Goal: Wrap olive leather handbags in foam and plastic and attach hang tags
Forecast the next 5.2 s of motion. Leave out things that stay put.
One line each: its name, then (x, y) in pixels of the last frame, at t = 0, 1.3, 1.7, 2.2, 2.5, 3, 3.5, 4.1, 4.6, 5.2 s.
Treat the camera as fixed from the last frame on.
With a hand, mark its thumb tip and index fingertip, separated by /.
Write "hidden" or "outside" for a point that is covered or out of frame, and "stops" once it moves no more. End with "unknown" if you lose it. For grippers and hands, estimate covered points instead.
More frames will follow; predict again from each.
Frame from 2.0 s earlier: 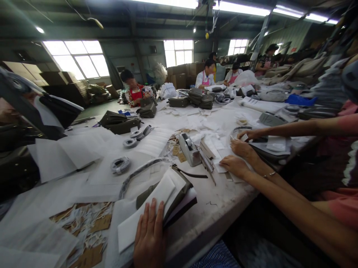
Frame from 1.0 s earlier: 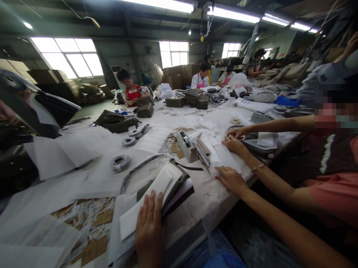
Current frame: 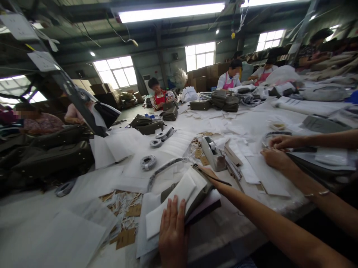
olive handbag with white foam padding: (179, 201) (184, 212) (183, 209) (181, 207) stops
translucent white wrapping strip: hidden (196, 180) (191, 175) (199, 186) (207, 195) (206, 195) (205, 191) stops
left hand: (178, 222)/(183, 201) (198, 224)/(199, 208) (198, 220)/(198, 205) (196, 217)/(197, 202) (190, 216)/(196, 201) (203, 225)/(200, 196) (206, 211)/(202, 195) (210, 212)/(203, 196) stops
right hand: (198, 169)/(196, 169) (182, 170)/(184, 168) (184, 167)/(187, 166) (215, 193)/(209, 193) (224, 206)/(215, 207) (227, 220)/(217, 220) (227, 220)/(218, 221) (215, 206)/(206, 199) (229, 214)/(220, 202) (232, 217)/(225, 216)

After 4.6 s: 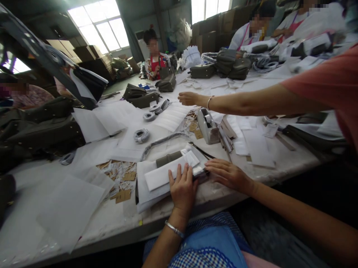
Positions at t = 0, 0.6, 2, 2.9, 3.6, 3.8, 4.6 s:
left hand: (197, 177)/(192, 166) (198, 177)/(192, 166) (198, 178)/(194, 167) (192, 178)/(193, 173) (193, 179)/(196, 172) stops
right hand: (212, 180)/(205, 171) (215, 183)/(210, 182) (214, 191)/(208, 193) (189, 164)/(188, 164) (191, 164)/(188, 163) (193, 156)/(190, 155) (210, 117)/(209, 119)

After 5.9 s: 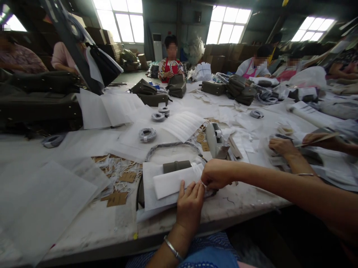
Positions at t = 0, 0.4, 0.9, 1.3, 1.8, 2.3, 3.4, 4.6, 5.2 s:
olive handbag with white foam padding: (177, 185) (178, 185) (179, 185) (179, 184) (179, 183) (178, 185) (178, 176) (178, 167) (179, 165)
translucent white wrapping strip: (199, 173) (201, 175) (205, 178) (202, 173) (200, 174) (202, 178) (198, 167) (194, 158) (195, 155)
translucent white wrapping strip: hidden hidden hidden hidden hidden hidden hidden (248, 169) (242, 180)
small piece of clear tape: (202, 183) (199, 182) (199, 177) (200, 172) hidden hidden hidden hidden hidden
left hand: (203, 192)/(205, 185) (204, 192)/(204, 183) (201, 192)/(204, 185) (202, 192)/(204, 186) (203, 192)/(204, 186) (201, 193)/(204, 185) (159, 198)/(170, 188) (160, 188)/(168, 180) (162, 189)/(168, 178)
right hand: (209, 188)/(209, 187) (206, 186)/(204, 183) (202, 180)/(201, 173) (192, 167)/(192, 161) (201, 184)/(185, 158) (192, 165)/(187, 160) (193, 203)/(191, 190) (244, 164)/(243, 166) (233, 195)/(225, 196)

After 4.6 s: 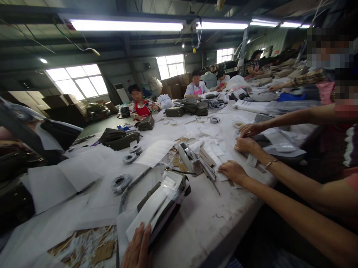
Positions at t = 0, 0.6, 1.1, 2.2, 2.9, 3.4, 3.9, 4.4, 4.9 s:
olive handbag with white foam padding: (158, 207) (156, 205) (155, 211) (147, 202) (170, 202) (176, 224) (174, 224) (172, 224) (176, 219)
translucent white wrapping strip: (171, 188) (169, 185) (168, 187) (156, 177) (181, 181) (193, 205) (193, 204) (192, 202) (191, 201)
translucent white wrapping strip: (223, 173) (216, 191) (226, 193) (167, 187) (160, 193) (154, 199) (156, 196) (139, 213) (161, 243)
left hand: (144, 246)/(148, 230) (145, 247)/(145, 229) (145, 248)/(143, 230) (134, 248)/(125, 234) (157, 253)/(159, 232) (173, 261)/(180, 243) (173, 259)/(180, 240) (174, 256)/(176, 241) (167, 264)/(167, 249)
right hand: (218, 170)/(219, 173) (213, 211)/(210, 216) (224, 197)/(227, 182) (156, 192)/(152, 190) outside/(155, 259) (155, 192)/(164, 199) (144, 189)/(152, 191) (135, 208)/(140, 206) (177, 255)/(169, 265)

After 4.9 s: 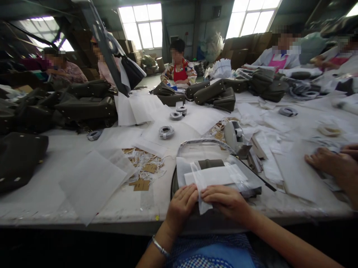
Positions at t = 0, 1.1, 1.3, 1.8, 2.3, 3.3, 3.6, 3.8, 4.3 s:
translucent white wrapping strip: (200, 187) (197, 189) (198, 189) (203, 199) (206, 208) (203, 198) (206, 215) stops
right hand: (211, 201)/(204, 203) (189, 166)/(191, 170) (195, 172)/(191, 172) (215, 226)/(203, 220) (220, 243)/(213, 240) (221, 201)/(212, 204) (224, 238)/(213, 241) (222, 249)/(212, 250) (210, 203)/(202, 198)

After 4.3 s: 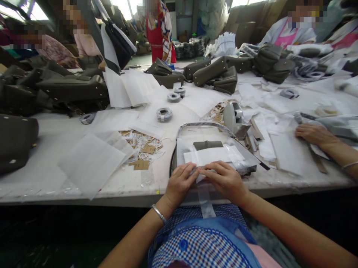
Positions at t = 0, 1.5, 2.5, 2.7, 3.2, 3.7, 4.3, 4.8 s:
translucent white wrapping strip: (203, 188) (200, 180) (198, 165) stops
small piece of clear tape: hidden hidden hidden hidden hidden (241, 114) (248, 134) (245, 144)
right hand: (207, 176)/(200, 172) (209, 200)/(201, 198) (195, 159)/(198, 158) (194, 157)/(196, 155) (244, 114)/(243, 114) (243, 105)/(243, 110) (247, 133)/(248, 138) (252, 147)/(244, 148)

